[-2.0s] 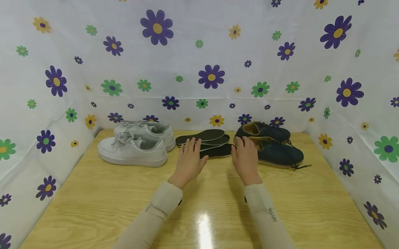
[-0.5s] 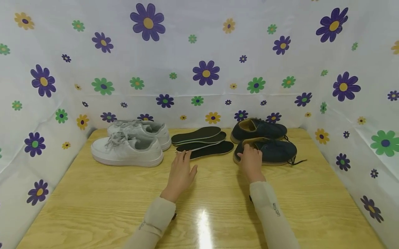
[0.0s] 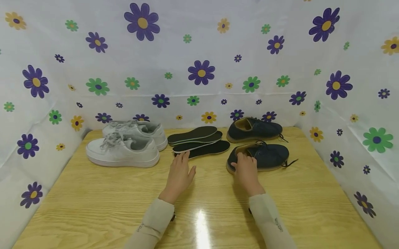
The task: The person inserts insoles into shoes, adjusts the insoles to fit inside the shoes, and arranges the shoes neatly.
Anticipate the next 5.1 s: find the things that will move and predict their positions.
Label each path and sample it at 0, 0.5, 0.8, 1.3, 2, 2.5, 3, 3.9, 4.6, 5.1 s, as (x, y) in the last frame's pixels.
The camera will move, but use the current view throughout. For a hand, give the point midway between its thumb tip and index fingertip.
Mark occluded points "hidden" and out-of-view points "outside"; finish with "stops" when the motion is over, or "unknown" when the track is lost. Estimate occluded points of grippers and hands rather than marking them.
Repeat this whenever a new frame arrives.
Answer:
navy blue lace-up shoe: (261, 156) (256, 161) (253, 163) (248, 166) (244, 168) (242, 174) (243, 176) (242, 179) stops
left hand: (187, 156) (190, 155) (196, 155) (213, 158) (226, 161) (225, 166) (226, 170) (226, 174) (228, 177) (227, 178)
right hand: (226, 159) (225, 168) (222, 172) (222, 180) (224, 188) (239, 168) (243, 167) (236, 173) (235, 165) (233, 163)

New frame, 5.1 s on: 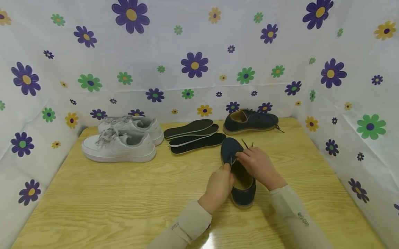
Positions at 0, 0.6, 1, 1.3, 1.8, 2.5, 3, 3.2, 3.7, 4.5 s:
black insole: (190, 127) (190, 127) (190, 127) (190, 127) (192, 128) (191, 126) (192, 126) (192, 127) (192, 127) (213, 137)
left hand: (222, 170) (224, 170) (212, 158) (187, 137) (180, 129) (180, 128) (184, 128) (184, 128) (182, 130) (205, 135)

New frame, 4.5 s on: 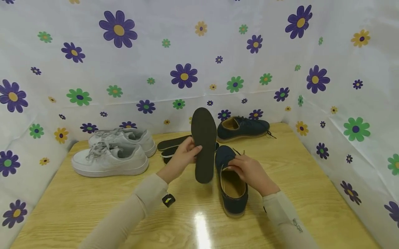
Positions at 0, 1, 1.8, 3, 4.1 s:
navy blue lace-up shoe: (231, 180) (242, 196) (229, 196) (230, 178) (229, 177)
black insole: (204, 145) (227, 171) (230, 175) (245, 167) (255, 199)
left hand: (197, 143) (218, 165) (227, 176) (220, 162) (219, 162)
right hand: (221, 164) (235, 158) (219, 168) (237, 158) (240, 182)

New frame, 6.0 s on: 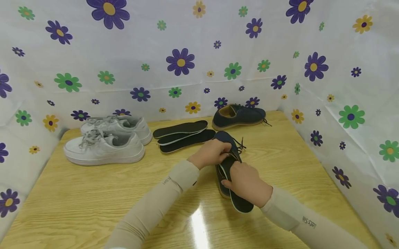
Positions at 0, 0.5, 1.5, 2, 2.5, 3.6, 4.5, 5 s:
navy blue lace-up shoe: (226, 162) (226, 162) (227, 163) (227, 164) (227, 164) (232, 165) stops
left hand: (219, 152) (219, 152) (219, 153) (219, 153) (219, 153) (225, 155) (214, 119) (216, 122)
right hand: (221, 176) (224, 167) (223, 174) (220, 167) (216, 172) (227, 175) stops

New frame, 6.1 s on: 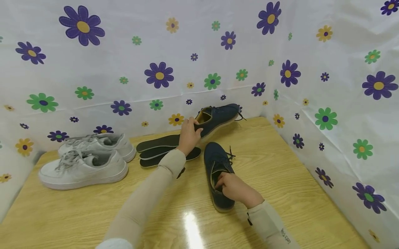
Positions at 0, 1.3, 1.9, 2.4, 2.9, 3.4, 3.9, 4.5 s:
navy blue lace-up shoe: (219, 174) (218, 172) (216, 171) (216, 171) (221, 168) (222, 167) (222, 164) (222, 164)
navy blue lace-up shoe: (216, 120) (178, 162) (180, 186) (188, 185) (197, 176) stops
left hand: (194, 126) (156, 178) (163, 207) (187, 211) (200, 202) (203, 200) (166, 161) (153, 141)
right hand: (213, 183) (212, 184) (209, 183) (211, 191) (218, 189) (218, 188) (203, 197) (205, 195)

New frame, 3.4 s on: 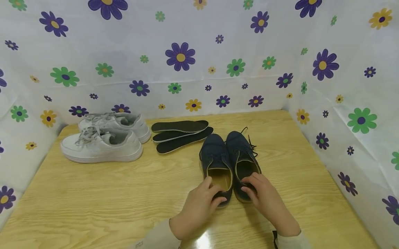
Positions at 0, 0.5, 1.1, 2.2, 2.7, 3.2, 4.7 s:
navy blue lace-up shoe: (216, 167) (215, 169) (217, 168) (218, 169) (218, 169) (219, 180) (219, 180)
black insole: (180, 126) (180, 126) (181, 127) (181, 125) (186, 120) (209, 117) (213, 144)
left hand: (216, 192) (181, 148) (168, 126) (167, 127) (172, 124) (193, 132) (195, 140)
right hand: (232, 181) (217, 188) (219, 187) (220, 188) (219, 187) (216, 154) (215, 145)

